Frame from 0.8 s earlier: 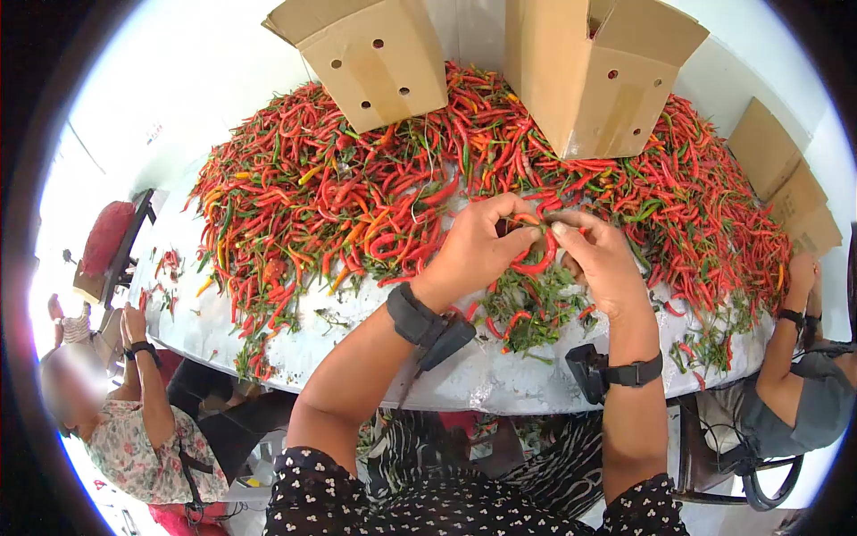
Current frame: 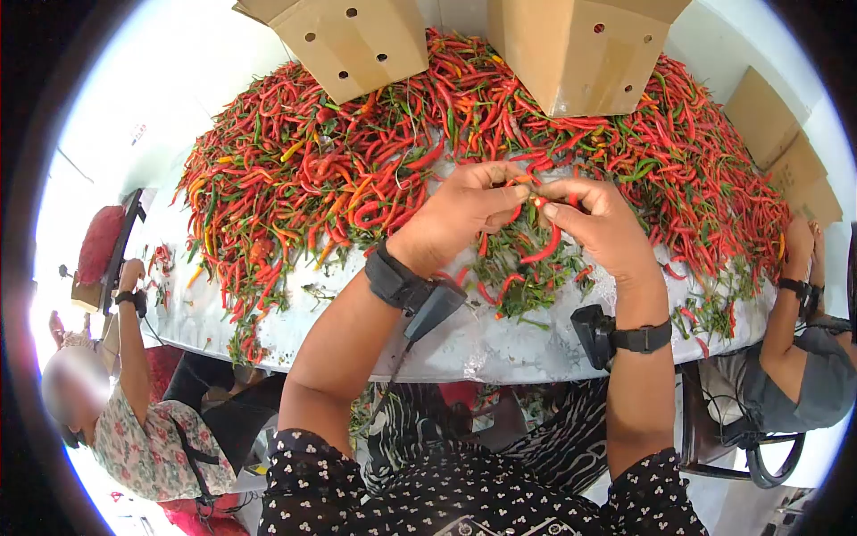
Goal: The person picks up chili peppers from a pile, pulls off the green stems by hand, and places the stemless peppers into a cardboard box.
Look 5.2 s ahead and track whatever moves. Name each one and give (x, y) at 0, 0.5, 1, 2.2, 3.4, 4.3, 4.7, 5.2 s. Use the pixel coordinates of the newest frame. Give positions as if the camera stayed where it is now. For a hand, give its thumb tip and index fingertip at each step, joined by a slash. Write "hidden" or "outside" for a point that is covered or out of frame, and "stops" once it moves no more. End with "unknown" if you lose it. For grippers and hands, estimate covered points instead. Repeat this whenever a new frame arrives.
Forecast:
handful of red chili peppers: (552, 241) (583, 199) (577, 211) (550, 209) (589, 217) (572, 196) (553, 208) (614, 192)
small bunch of orange and red chili peppers: (520, 182) (494, 197) (494, 204) (491, 184) (505, 200) (507, 190) (497, 195) (504, 175)
slim red chili pepper: hidden hidden hidden hidden (531, 193) (551, 185) (533, 197) hidden
left hand: (522, 188)/(528, 195) (507, 210)/(502, 225) (500, 223)/(491, 211) (514, 191)/(516, 198) (512, 215)/(505, 220) (518, 209)/(515, 214) (515, 204)/(507, 204) (518, 183)/(515, 187)
right hand: (549, 206)/(541, 202) (593, 171)/(584, 167) (565, 171)/(562, 171) (526, 216)/(527, 204) (568, 180)/(563, 177) (539, 206)/(547, 203) (526, 210)/(541, 201) (616, 158)/(603, 151)

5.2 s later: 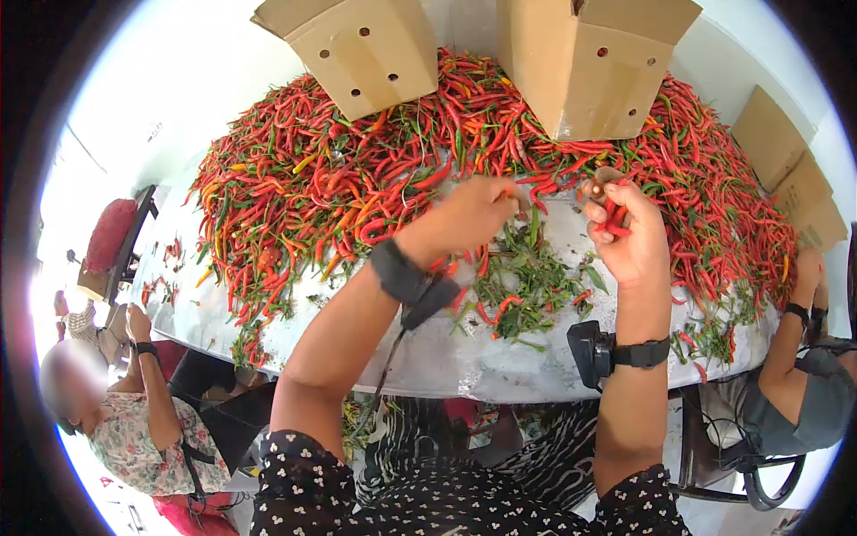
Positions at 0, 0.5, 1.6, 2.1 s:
handful of red chili peppers: (612, 217) (644, 216) (559, 222) (564, 231)
small bunch of orange and red chili peppers: (506, 198) hidden (483, 214) (483, 215)
left hand: (519, 207)/(517, 210) (547, 200)/(529, 185) (497, 240)/(504, 227) (512, 232)/(507, 230)
right hand: (615, 183)/(602, 176) (655, 172)/(644, 184) (524, 223)/(523, 217) (541, 201)/(539, 209)

